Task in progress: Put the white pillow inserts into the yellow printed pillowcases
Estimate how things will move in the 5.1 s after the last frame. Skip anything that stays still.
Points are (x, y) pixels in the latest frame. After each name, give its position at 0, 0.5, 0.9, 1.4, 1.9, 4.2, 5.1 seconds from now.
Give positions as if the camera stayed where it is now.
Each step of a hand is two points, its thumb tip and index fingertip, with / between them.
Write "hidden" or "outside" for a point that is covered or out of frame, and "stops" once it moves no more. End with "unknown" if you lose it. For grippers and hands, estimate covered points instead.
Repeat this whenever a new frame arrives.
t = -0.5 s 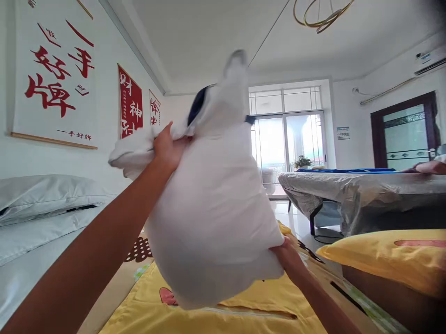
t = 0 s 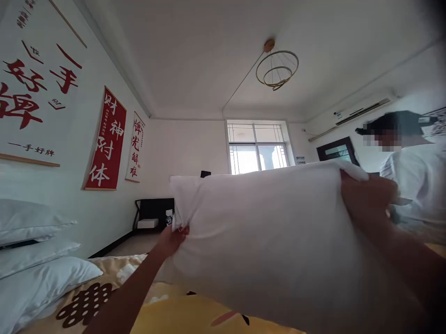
white pillow insert: (275, 243) (296, 308) (313, 298) (319, 306) (322, 309) (267, 331) (251, 331)
yellow printed pillowcase: (192, 317) (192, 317) (192, 317) (192, 317) (192, 317) outside outside
left hand: (182, 225)/(180, 224) (206, 279)/(211, 268) (227, 280)/(225, 262) unknown

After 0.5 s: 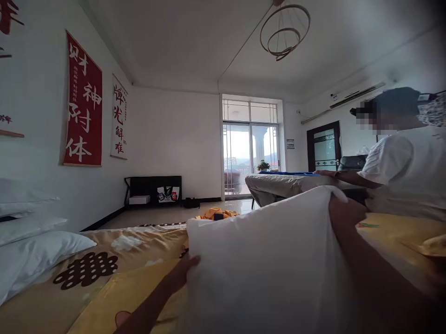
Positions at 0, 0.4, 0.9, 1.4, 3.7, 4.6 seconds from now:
white pillow insert: (275, 269) (292, 262) (296, 268) (297, 269) (248, 285) (236, 287)
yellow printed pillowcase: (143, 297) (143, 297) (143, 297) (143, 297) (118, 290) (106, 289)
left hand: (197, 250)/(202, 240) (217, 250)/(215, 235) unknown
right hand: (314, 203)/(312, 212) (223, 234)/(225, 208) (196, 254)/(193, 251) (212, 305)/(203, 285) unknown

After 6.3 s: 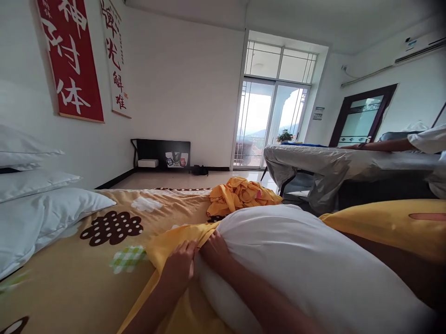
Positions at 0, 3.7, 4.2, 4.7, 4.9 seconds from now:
white pillow insert: hidden (305, 294) (289, 277) (300, 271) (294, 271)
yellow printed pillowcase: (178, 278) outside (174, 311) (158, 295) (160, 306)
left hand: (194, 254)/(200, 241) (241, 314)/(231, 333) (202, 244)/(197, 235) (202, 243)/(195, 240) (197, 235)/(194, 232)

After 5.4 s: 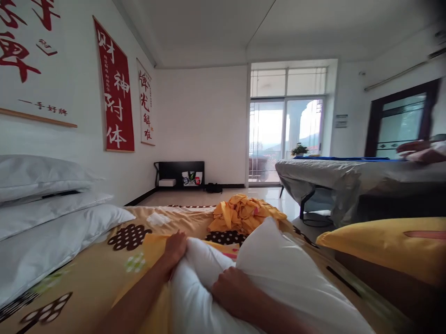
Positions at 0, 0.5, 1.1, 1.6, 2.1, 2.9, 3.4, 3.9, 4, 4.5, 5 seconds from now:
white pillow insert: (258, 283) (240, 289) (252, 287) (249, 268) (256, 261) (245, 265) (245, 265) (245, 268) (240, 264) (236, 246) (230, 248)
yellow printed pillowcase: (153, 283) (140, 288) (157, 297) (162, 284) (166, 298) (155, 294) (160, 296) (163, 288) (166, 284) (187, 261) (185, 256)
left hand: (188, 241)/(185, 237) (181, 243)/(176, 242) (188, 245)/(193, 240) (196, 238)/(197, 237) (196, 239)/(196, 237) (207, 331)/outside (143, 317)/(145, 305) (140, 277)/(142, 275) (145, 254)/(146, 253) (148, 230)/(154, 228) (147, 230)/(161, 232)
right hand: (210, 296)/(214, 302) (199, 328)/(201, 327) (220, 254)/(207, 248) (215, 233)/(209, 228) (225, 304)/(206, 282) (200, 282)/(198, 280) (219, 285)/(201, 270) (198, 300)/(198, 299) (198, 279)/(201, 286) (220, 251)/(230, 261) (159, 252)/(166, 248)

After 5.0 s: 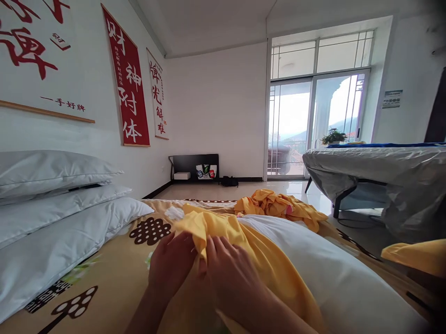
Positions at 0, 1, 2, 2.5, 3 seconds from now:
yellow printed pillowcase: (230, 269) (234, 274) (234, 283) (229, 281) (228, 283)
left hand: (180, 231)/(196, 233) (197, 247)/(198, 246) (215, 262)/(214, 250) (210, 269)/(213, 277) (196, 255)/(195, 247)
right hand: (197, 260)/(204, 254) (205, 257)/(203, 261) (213, 258)/(225, 260) (221, 224)/(227, 241) (204, 253)/(197, 250)

